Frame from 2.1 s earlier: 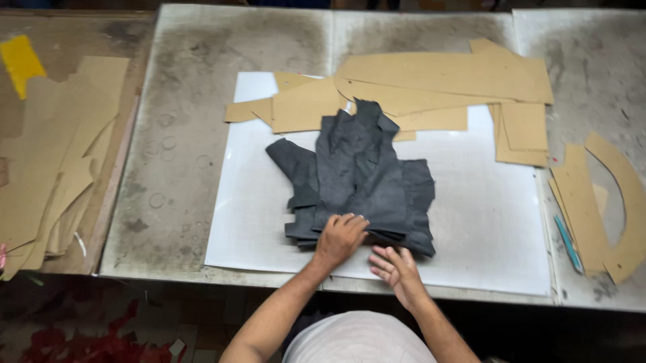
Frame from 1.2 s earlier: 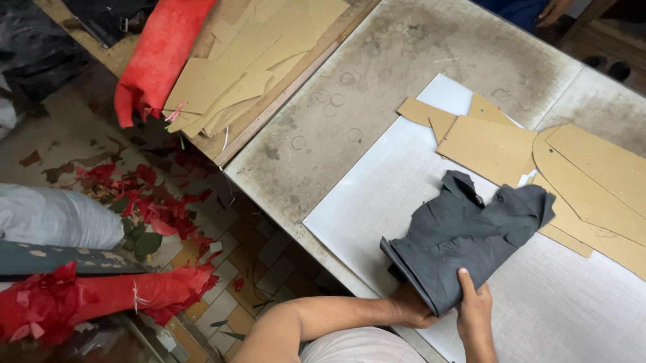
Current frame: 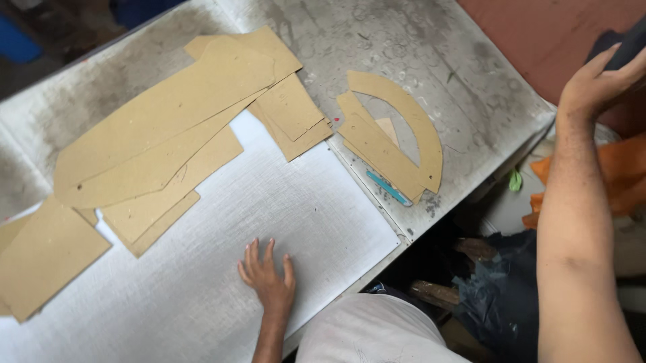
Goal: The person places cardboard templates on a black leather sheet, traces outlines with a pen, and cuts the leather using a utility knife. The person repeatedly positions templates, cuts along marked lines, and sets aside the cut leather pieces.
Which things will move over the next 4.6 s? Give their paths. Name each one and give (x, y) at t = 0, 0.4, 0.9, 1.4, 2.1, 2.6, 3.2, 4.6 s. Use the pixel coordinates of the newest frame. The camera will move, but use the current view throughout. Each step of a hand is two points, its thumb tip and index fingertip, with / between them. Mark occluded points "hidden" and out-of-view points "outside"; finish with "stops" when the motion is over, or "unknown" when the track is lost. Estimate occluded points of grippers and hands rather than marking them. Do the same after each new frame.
stack of black leather sheets: (621, 48) (496, 96) (468, 126) stops
teal utility knife: (389, 188) (389, 188) (384, 227) (392, 213) (398, 198) (412, 190) hidden hidden
large tapered cardboard template: (156, 169) (156, 169) (156, 169) (182, 177) (160, 139) (178, 148) (178, 148) hidden
left hand: (287, 257)/(270, 241) (307, 270)/(287, 254) (175, 248)/(163, 239) (204, 187)/(172, 158) (172, 151)/(150, 135) (207, 220)/(178, 209) (269, 213)/(239, 202) outside
right hand: (606, 60)/outside (490, 137)/(511, 117) (393, 234)/(391, 226) (404, 216)/(402, 205) (409, 207)/(408, 194) (416, 208)/(411, 196) (419, 167)/(420, 154) outside

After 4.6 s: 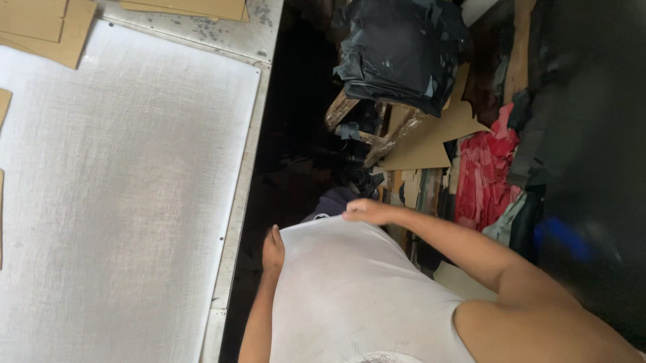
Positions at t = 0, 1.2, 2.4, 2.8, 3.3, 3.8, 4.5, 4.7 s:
bundle of ragged black leather scraps: (402, 50) (376, 52) (396, 29) (402, 24) (315, 44) (23, 327) (79, 287) (79, 284)
left hand: (276, 226)/(280, 234) (263, 269)/(265, 275) (365, 89)/(358, 79) (335, 94)/(329, 80) (276, 245)/(265, 238) outside/(47, 362) (137, 343)/(123, 327) (129, 348)/(122, 325)
right hand: (343, 219)/(352, 223) (381, 64)/(393, 69) (387, 98)/(377, 50) (411, 52)/(419, 17) (322, 30)/(305, 13) outside/(14, 338) (74, 275)/(56, 273) (77, 276)/(51, 271)

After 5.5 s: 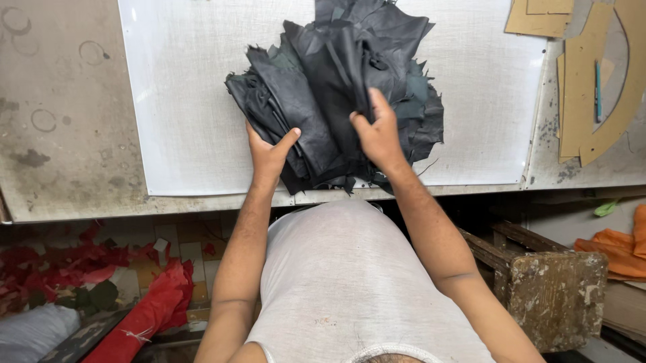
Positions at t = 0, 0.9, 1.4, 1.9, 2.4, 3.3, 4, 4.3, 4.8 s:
bundle of ragged black leather scraps: (338, 101) (335, 105) (491, 196) (625, 316) (558, 288) stops
irregular black leather piece: hidden hidden hidden hidden hidden (388, 206) (335, 91) (332, 97) (406, 73)
left hand: (296, 131)/(262, 105) (303, 135)/(281, 110) (529, 221)/(522, 198) (637, 316)/(606, 273) (436, 261)/(437, 252) (415, 201)/(420, 176) (322, 115)/(310, 103) (321, 112)/(316, 110) (306, 126)/(304, 105)
right hand: (354, 114)/(354, 91) (397, 183)/(389, 180) (515, 269)/(498, 244) outside (563, 338)/(566, 345) (471, 242)/(466, 226) (371, 133)/(371, 127) (331, 161)/(327, 154) (407, 93)/(400, 80)

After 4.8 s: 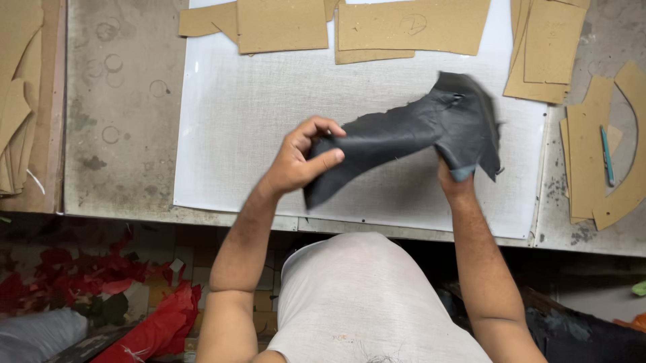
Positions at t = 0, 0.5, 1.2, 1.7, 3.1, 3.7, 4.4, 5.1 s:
teal utility knife: (607, 154) (607, 154) (607, 154) (607, 154) (584, 141) (571, 175) (593, 166) (498, 160)
irregular black leather piece: (424, 126) (384, 131) (359, 136) (375, 146) (391, 145) stops
rectangular cardboard strip template: (584, 161) (584, 161) (584, 161) (584, 161) (584, 161) (584, 161) (554, 133) (490, 103)
left hand: (339, 156)/(339, 138) (262, 136)/(257, 121) (315, 164)/(324, 163) (295, 148)/(283, 126) (349, 148)/(349, 133) (284, 162)/(281, 150) (255, 161)/(241, 141) (310, 164)/(314, 158)
right hand: (426, 141)/(420, 130) (422, 192)/(418, 180) (430, 146)/(442, 136) (458, 148)/(467, 154) (583, 159)/(595, 148) (571, 184)/(572, 171) (567, 171)/(585, 169) (482, 149)/(484, 148)

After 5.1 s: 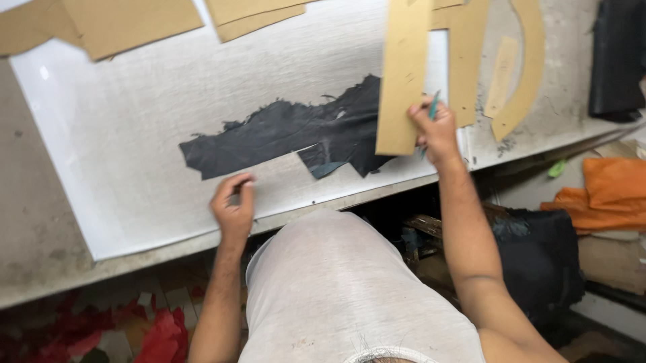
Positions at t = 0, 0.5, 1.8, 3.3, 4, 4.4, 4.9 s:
teal utility knife: (431, 113) (348, 161) (335, 126) (115, 158) (145, 171) (236, 150) (337, 126)
rectangular cardboard strip template: (404, 71) (261, 154) (254, 139) (241, 158) (242, 159) (255, 154) (271, 150)
left hand: (247, 181)/(250, 174) (214, 191)/(218, 168) (208, 182)/(194, 157) (277, 183)/(246, 160) (280, 186)/(253, 166) (287, 187)/(260, 163) (292, 188)/(276, 154)
right hand: (413, 109)/(414, 107) (364, 113)/(331, 118) (323, 131)/(321, 118) (195, 177)/(184, 187) (194, 158)/(180, 154) (318, 120)/(305, 118) (335, 132)/(334, 116)

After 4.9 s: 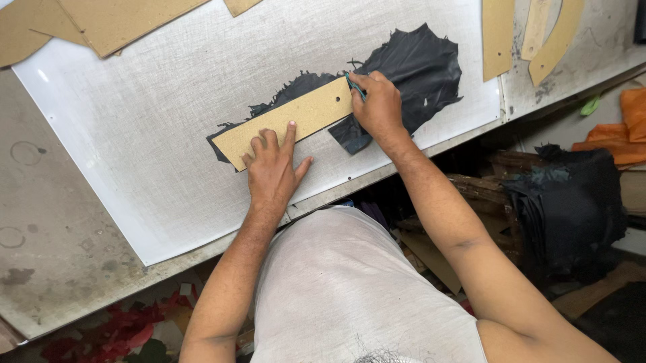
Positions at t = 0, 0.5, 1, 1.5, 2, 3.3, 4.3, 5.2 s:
teal utility knife: (355, 87) (373, 116) (315, 138) (339, 118) (363, 98) (377, 146) (365, 135) (347, 65)
irregular black leather piece: (409, 76) (409, 76) (409, 76) (409, 76) (404, 82) (392, 85) (372, 144) (227, 86)
rectangular cardboard strip template: (285, 122) (284, 114) (309, 114) (276, 132) (168, 127) (153, 136) stops
left hand: (312, 160)/(291, 125) (276, 145)/(286, 120) (292, 118)/(313, 101) (279, 140)/(284, 115) (212, 167)/(182, 143) (279, 196)/(262, 165) (342, 184)/(324, 129) (218, 144)/(185, 134)
right hand: (353, 92)/(351, 74) (374, 122)/(370, 108) (276, 166)/(269, 164) (381, 105)/(369, 104) (339, 112)/(356, 81) (362, 154)/(359, 144) (361, 158)/(342, 143) (322, 71)/(326, 55)

